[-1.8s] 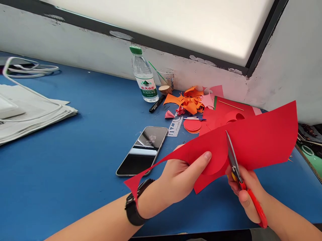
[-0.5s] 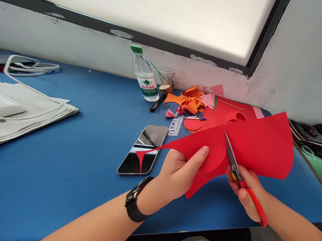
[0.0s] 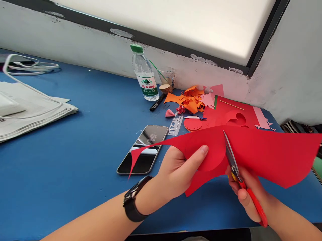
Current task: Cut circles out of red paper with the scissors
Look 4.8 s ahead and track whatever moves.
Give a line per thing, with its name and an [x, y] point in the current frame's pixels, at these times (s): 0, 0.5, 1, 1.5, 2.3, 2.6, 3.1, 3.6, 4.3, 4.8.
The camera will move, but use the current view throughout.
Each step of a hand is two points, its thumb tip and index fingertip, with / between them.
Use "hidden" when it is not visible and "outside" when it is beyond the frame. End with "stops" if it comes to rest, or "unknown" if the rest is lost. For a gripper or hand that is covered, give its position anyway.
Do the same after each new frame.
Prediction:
red paper sheet with cutouts: [234, 151] [232, 147] [232, 148] [232, 148] [230, 148] [230, 148] [231, 148] [230, 146] [230, 146] [224, 143]
left hand: [208, 145]/[210, 162] [206, 145]/[211, 161] [206, 143]/[213, 153] [206, 144]/[212, 153] [206, 145]/[208, 154] [207, 143]/[209, 153] [205, 142]/[204, 153] [205, 142]/[208, 154] [205, 141]/[207, 155] [211, 144]/[215, 153]
right hand: [236, 194]/[223, 179] [241, 189]/[224, 178] [240, 191]/[224, 178] [243, 187]/[224, 178] [239, 191]/[224, 181] [239, 190]/[223, 181] [229, 191]/[225, 181] [240, 184]/[225, 181] [237, 185]/[225, 180] [238, 188]/[226, 179]

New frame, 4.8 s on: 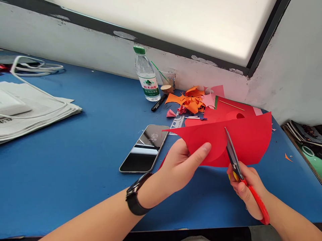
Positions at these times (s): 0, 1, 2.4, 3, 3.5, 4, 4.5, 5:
left hand: [212, 142]/[215, 152] [215, 146]/[212, 159] [216, 148]/[213, 162] [214, 148]/[217, 157] [213, 146]/[216, 155] [212, 146]/[211, 160] [213, 146]/[207, 163] [213, 143]/[216, 150]

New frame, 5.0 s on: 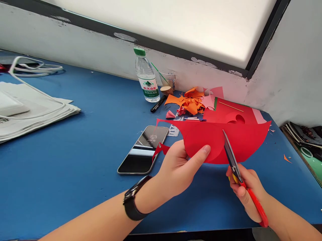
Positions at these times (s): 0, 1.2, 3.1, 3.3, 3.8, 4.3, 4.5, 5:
red paper sheet with cutouts: [223, 143] [229, 145] [232, 149] stops
left hand: [212, 145]/[214, 151] [212, 144]/[207, 158] [210, 146]/[203, 161] [210, 146]/[202, 161] [212, 144]/[210, 154] [212, 145]/[200, 162] [211, 145]/[208, 156] [210, 145]/[209, 157]
right hand: [241, 185]/[225, 181] [236, 192]/[225, 182] [230, 191]/[221, 168] [229, 193]/[222, 176] [230, 191]/[224, 179] stops

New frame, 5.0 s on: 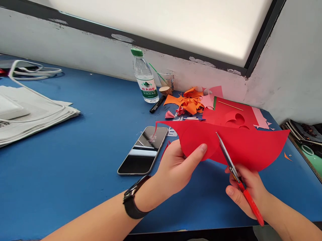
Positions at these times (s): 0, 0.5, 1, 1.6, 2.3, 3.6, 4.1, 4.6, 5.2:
red paper sheet with cutouts: [229, 147] [230, 145] [229, 146] [228, 145] [226, 144] [224, 143] stops
left hand: [208, 144]/[207, 156] [209, 144]/[209, 150] [207, 144]/[210, 149] [204, 147]/[202, 160] [204, 147]/[204, 158] [209, 147]/[201, 162] [209, 146]/[200, 162] [209, 147]/[202, 162] [207, 148]/[206, 160]
right hand: [228, 190]/[224, 176] [228, 191]/[223, 175] [225, 186]/[221, 173] [225, 186]/[220, 168] [225, 187]/[223, 181] [225, 189]/[222, 184] [222, 190]/[224, 183] [223, 186]/[222, 179] [222, 186]/[225, 180]

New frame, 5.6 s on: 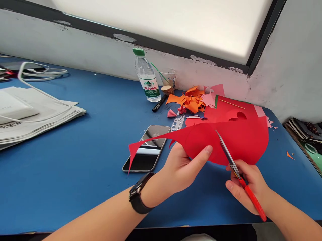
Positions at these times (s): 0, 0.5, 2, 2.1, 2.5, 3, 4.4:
red paper sheet with cutouts: [223, 141] [217, 140] [226, 145] [225, 146] [220, 148] [218, 149] [216, 147]
left hand: [212, 147]/[213, 154] [212, 154]/[211, 164] [213, 151]/[211, 160] [208, 143]/[197, 142] [204, 142]/[186, 139] [205, 144]/[206, 122] [204, 144]/[207, 118]
right hand: [224, 185]/[226, 177] [228, 189]/[224, 178] [235, 182]/[226, 177] stops

